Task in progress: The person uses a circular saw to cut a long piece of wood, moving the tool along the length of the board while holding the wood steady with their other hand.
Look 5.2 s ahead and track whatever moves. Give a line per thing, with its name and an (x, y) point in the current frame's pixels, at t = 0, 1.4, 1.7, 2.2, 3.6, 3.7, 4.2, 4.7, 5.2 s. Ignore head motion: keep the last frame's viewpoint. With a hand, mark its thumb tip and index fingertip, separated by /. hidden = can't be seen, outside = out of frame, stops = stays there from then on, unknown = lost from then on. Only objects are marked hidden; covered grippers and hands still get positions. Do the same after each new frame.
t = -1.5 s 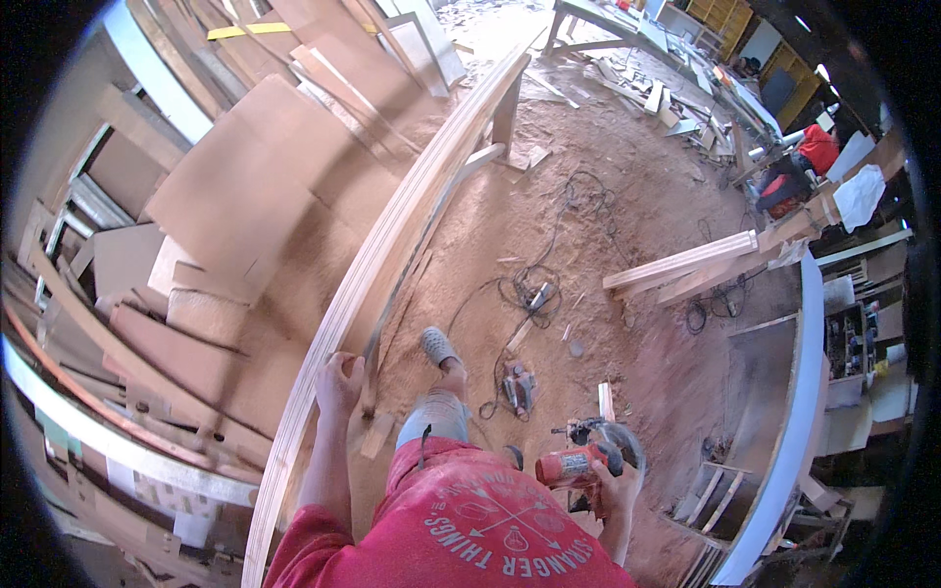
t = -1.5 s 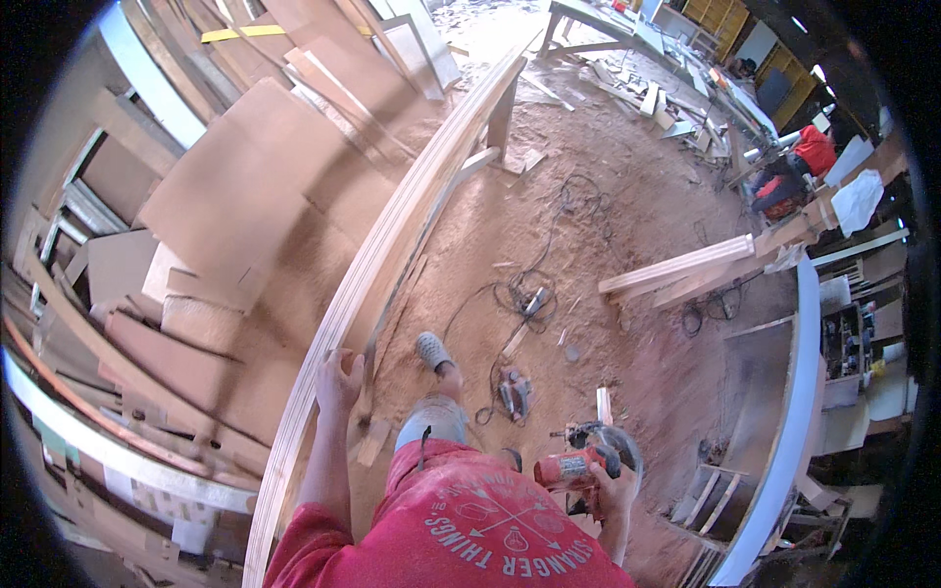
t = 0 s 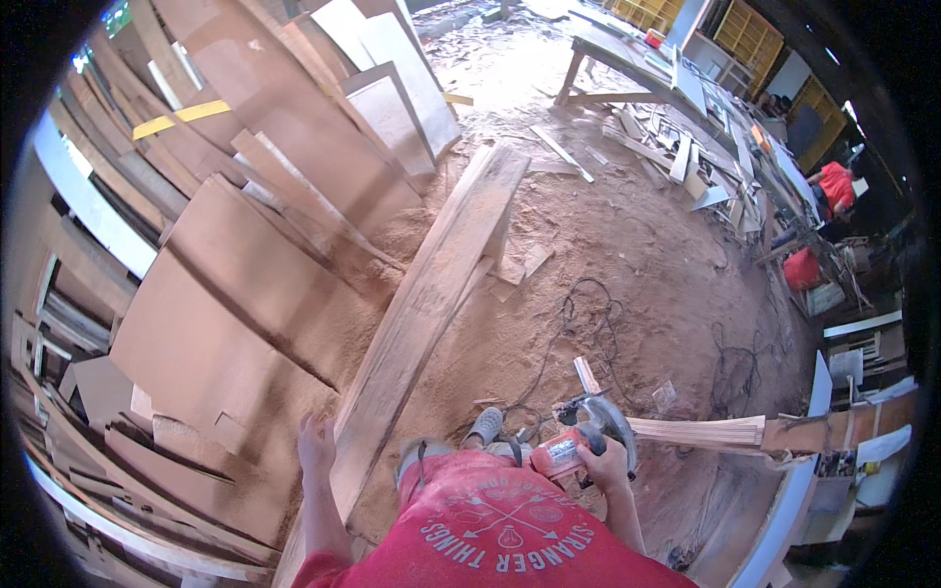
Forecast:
red and grey circular saw: (585, 438) (650, 248) (639, 221) (588, 226) (577, 238) stops
left hand: (327, 423)/(315, 415) (541, 167)/(533, 168) (540, 174)/(530, 170) (532, 185)/(522, 179) (533, 170)/(520, 171) (531, 149)/(519, 150) (526, 120)/(517, 121) (518, 153)/(506, 155) (521, 181)/(511, 178)
right hand: (580, 446)/(587, 443) (651, 251)/(656, 255) (640, 218)/(643, 222) (584, 228)/(584, 228) (604, 193)/(603, 199) (604, 173)/(604, 179) (587, 136)/(588, 141) (609, 171)/(609, 176) (617, 219)/(618, 226)

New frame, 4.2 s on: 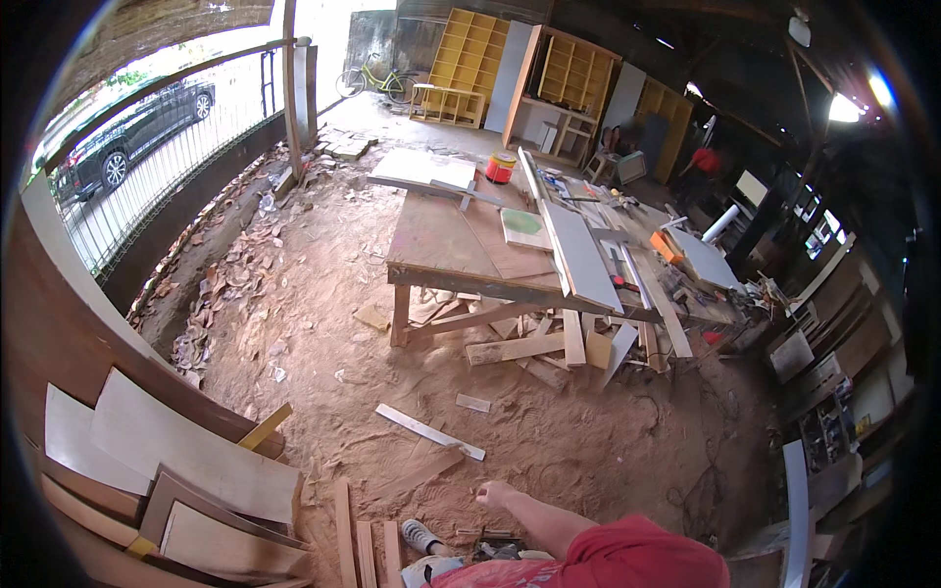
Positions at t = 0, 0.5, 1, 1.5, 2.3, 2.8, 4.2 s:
left hand: (395, 578)/(381, 574) outside outside outside outside outside outside
right hand: (475, 497)/(477, 493) (524, 537)/(524, 532) (553, 578)/(555, 573) outside outside outside outside

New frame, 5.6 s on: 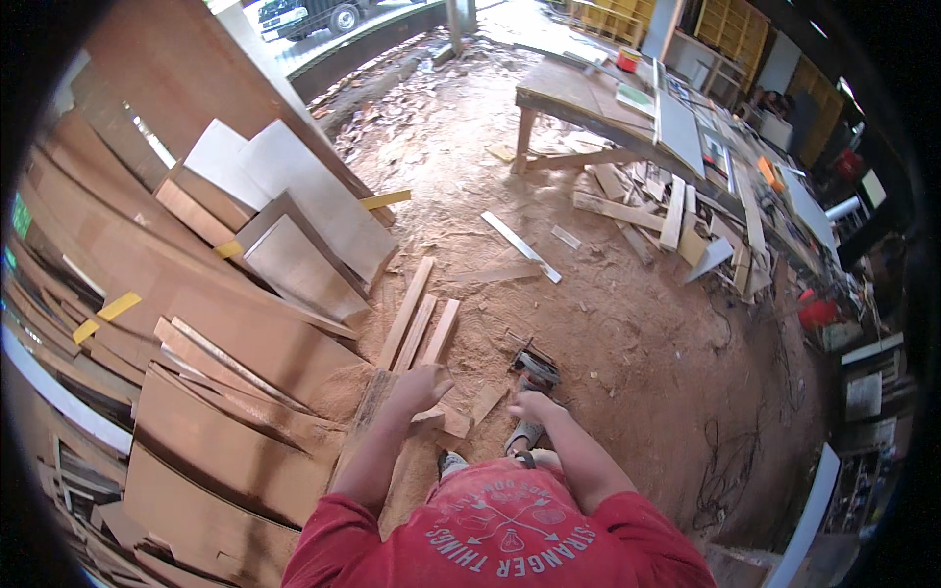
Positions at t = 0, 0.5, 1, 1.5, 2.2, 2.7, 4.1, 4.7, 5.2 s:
long grooved wooden board: (397, 331) (397, 331) (397, 331) (397, 331) (397, 331) (397, 331) (375, 404) (383, 389) (332, 348)
left hand: (447, 382)/(438, 372) (371, 416)/(363, 409) (373, 389)/(367, 399) (377, 374)/(377, 386) (379, 390)/(378, 395) (385, 400)/(383, 403) (375, 384)/(374, 392) (379, 392)/(377, 393) (383, 388)/(378, 393)
right hand: (509, 412)/(513, 409) (562, 455)/(570, 452) (524, 428)/(530, 423) (501, 381)/(506, 381) (464, 373)/(470, 364) (465, 352)/(480, 330) (419, 345)/(411, 344) (422, 343)/(417, 343) (366, 321)/(357, 321)

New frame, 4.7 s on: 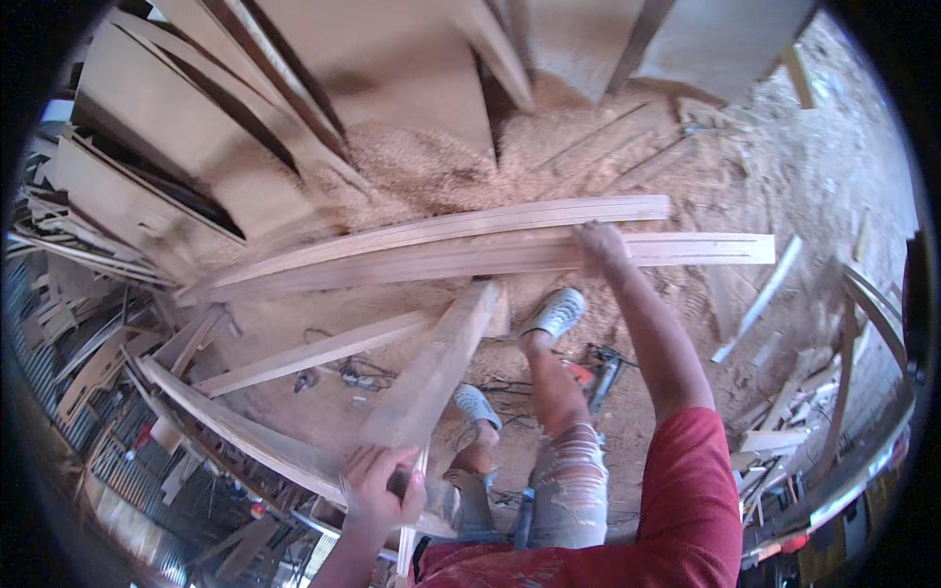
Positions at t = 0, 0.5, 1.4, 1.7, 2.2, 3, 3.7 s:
long grooved wooden board: (463, 257) (403, 412) (178, 532) (183, 519) (185, 506) (206, 482) (300, 510)
left hand: (415, 473)/(413, 457) (432, 436)/(420, 421) (196, 437)/(183, 421) (204, 417)/(211, 402) (214, 433)/(220, 429) (236, 448)/(234, 446) (404, 521)/(390, 492)
right hand: (581, 252)/(578, 236) (537, 452)/(531, 397) outside outside (522, 577)/(551, 560) (522, 499)/(537, 495) (466, 526)/(501, 539)

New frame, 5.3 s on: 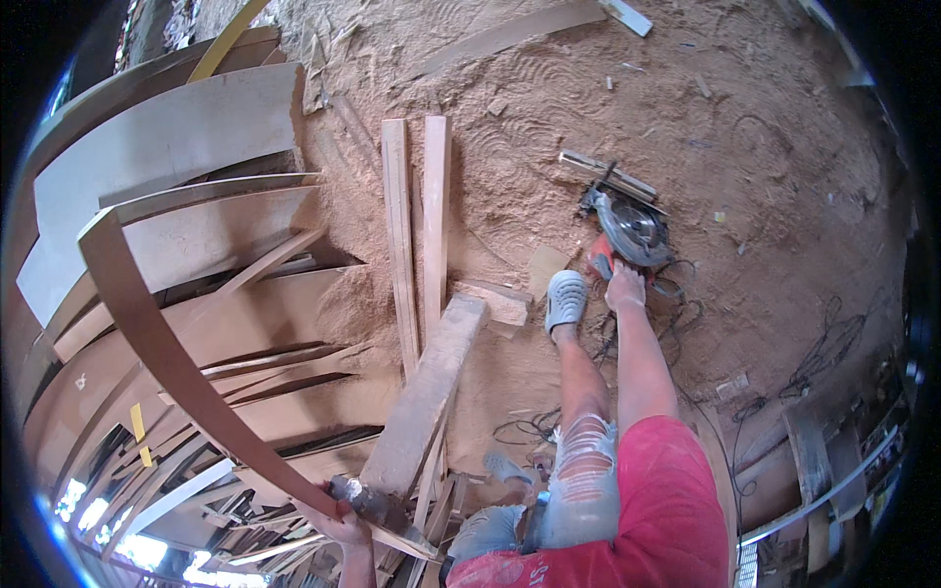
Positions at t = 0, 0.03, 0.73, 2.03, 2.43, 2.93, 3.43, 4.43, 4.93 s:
red and grey circular saw: (626, 228) (626, 228) (665, 350) hidden (51, 427) (129, 484) (134, 479) (157, 456) (161, 459)
long grooved wooden board: (301, 492) (301, 491) (354, 461) (306, 506) (282, 543) (296, 547) (313, 534) (324, 526) (331, 517)
left hand: (341, 500)/(313, 487) (340, 501)/(312, 487) (372, 467)/(340, 464) (271, 401)/(306, 365) (267, 449)/(262, 384) (325, 477)/(324, 436) (330, 449)/(331, 411) (330, 432)/(344, 398) (332, 412)/(337, 393)
right hand: (614, 284)/(618, 263) (613, 284)/(617, 264) (653, 374)/(661, 345) unknown

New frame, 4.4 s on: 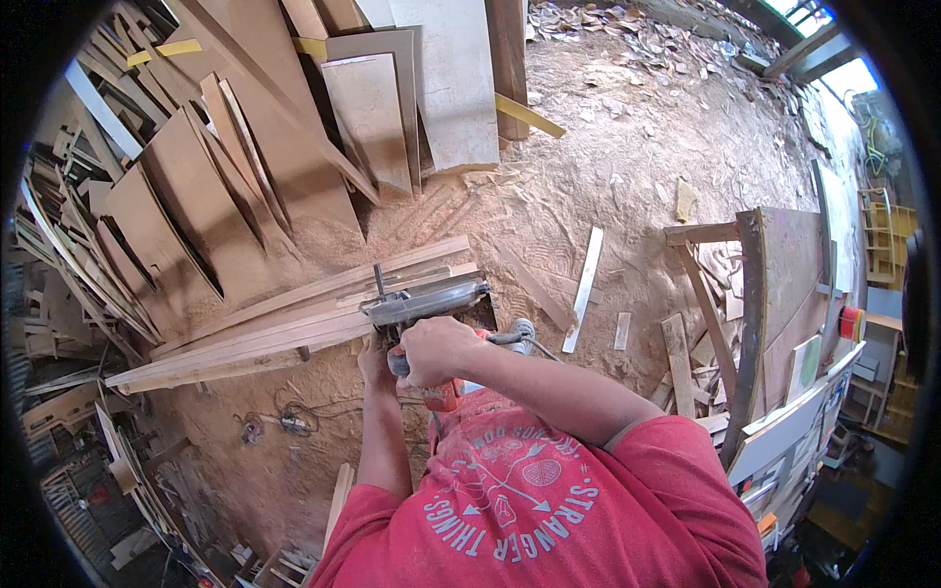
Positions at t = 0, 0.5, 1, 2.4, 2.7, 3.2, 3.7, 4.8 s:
red and grey circular saw: (428, 316) (425, 321) (408, 330) (344, 350) (336, 345) (317, 347) (299, 353) (263, 363)
long grooved wooden board: (287, 337) (282, 335) (274, 339) (228, 352) (231, 351) (228, 353) (223, 357) (200, 360)
left hand: (376, 328)/(390, 326) (383, 324)/(391, 322) (372, 324)/(382, 323) (345, 328)/(355, 330) (336, 330)/(347, 334) (323, 334)/(336, 339) (309, 337)/(322, 342) (281, 342)/(293, 345)
right hand: (407, 389)/(422, 358) (414, 384)/(409, 353) (401, 387)/(400, 350) (353, 395)/(367, 364) (343, 397)/(357, 360) (321, 400)/(335, 364) (302, 402)/(315, 368) (268, 403)/(280, 380)

